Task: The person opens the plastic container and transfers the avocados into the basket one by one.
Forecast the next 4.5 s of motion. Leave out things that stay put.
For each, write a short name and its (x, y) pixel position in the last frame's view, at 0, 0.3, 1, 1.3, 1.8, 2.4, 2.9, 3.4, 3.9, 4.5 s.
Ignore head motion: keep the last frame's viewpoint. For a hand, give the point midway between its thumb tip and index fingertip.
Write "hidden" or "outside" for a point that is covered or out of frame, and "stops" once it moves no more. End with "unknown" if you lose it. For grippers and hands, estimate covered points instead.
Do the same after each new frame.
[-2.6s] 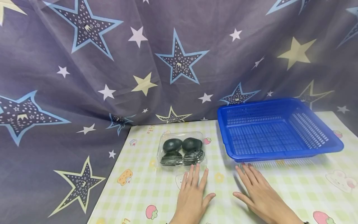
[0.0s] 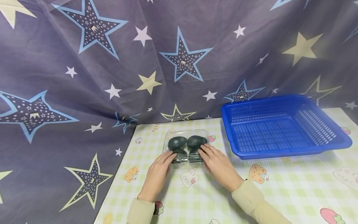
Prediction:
right hand: (196, 155) (196, 155) (196, 155) (196, 153) (198, 153) (195, 155) (196, 150) (198, 149) (199, 150) (197, 146)

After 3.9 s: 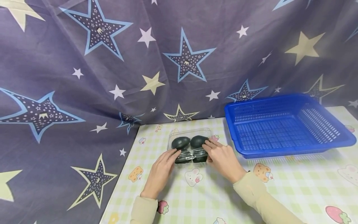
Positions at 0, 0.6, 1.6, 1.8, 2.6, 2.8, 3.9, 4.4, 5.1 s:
left hand: (173, 156) (170, 152) (162, 135) (161, 133) (160, 125) (160, 125) (165, 134) (164, 138) (164, 148)
right hand: (203, 149) (201, 145) (205, 132) (205, 131) (203, 122) (203, 120) (205, 128) (204, 132) (195, 140)

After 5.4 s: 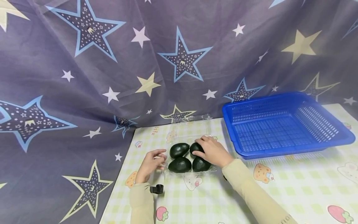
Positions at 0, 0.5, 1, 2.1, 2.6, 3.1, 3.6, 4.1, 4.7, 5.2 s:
dark green avocado: (199, 149) (198, 148) (197, 148) (205, 140) (216, 136) (229, 135) (242, 133) (249, 138) (248, 141) (250, 145)
right hand: (189, 146) (188, 148) (187, 148) (196, 138) (206, 134) (219, 132) (231, 130) (238, 135) (239, 138) (242, 134)

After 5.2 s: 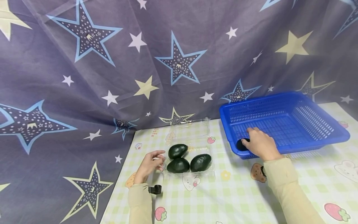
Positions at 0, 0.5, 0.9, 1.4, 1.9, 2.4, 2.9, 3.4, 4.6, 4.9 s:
dark green avocado: (201, 162) (201, 162) (201, 162) (201, 162) (201, 162) (198, 164) (197, 164) (197, 163) (202, 150) (206, 144)
right hand: (239, 134) (229, 128) (214, 130) (199, 140) (190, 156) (187, 162) (187, 166) (187, 165) (192, 150) (195, 143)

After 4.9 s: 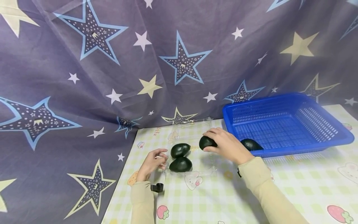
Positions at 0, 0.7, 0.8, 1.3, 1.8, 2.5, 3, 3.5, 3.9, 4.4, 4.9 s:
dark green avocado: (209, 144) (221, 136) (223, 135) (229, 131) (236, 128) (243, 129) (243, 130) (243, 131) (245, 133) (248, 134) (248, 134)
right hand: (198, 142) (210, 134) (212, 133) (219, 129) (226, 125) (233, 127) (233, 128) (233, 128) (234, 131) (232, 127) (218, 126)

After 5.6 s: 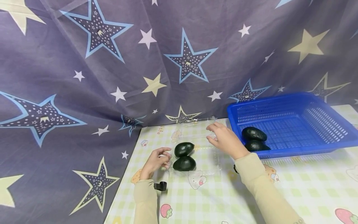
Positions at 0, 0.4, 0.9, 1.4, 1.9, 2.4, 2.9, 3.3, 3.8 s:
dark green avocado: (184, 164) (184, 164) (184, 164) (184, 164) (184, 164) (184, 164) (186, 162) (189, 158) (198, 149)
right hand: (202, 133) (191, 140) (184, 150) (181, 157) (180, 161) (179, 161) (180, 159) (184, 154) (193, 147)

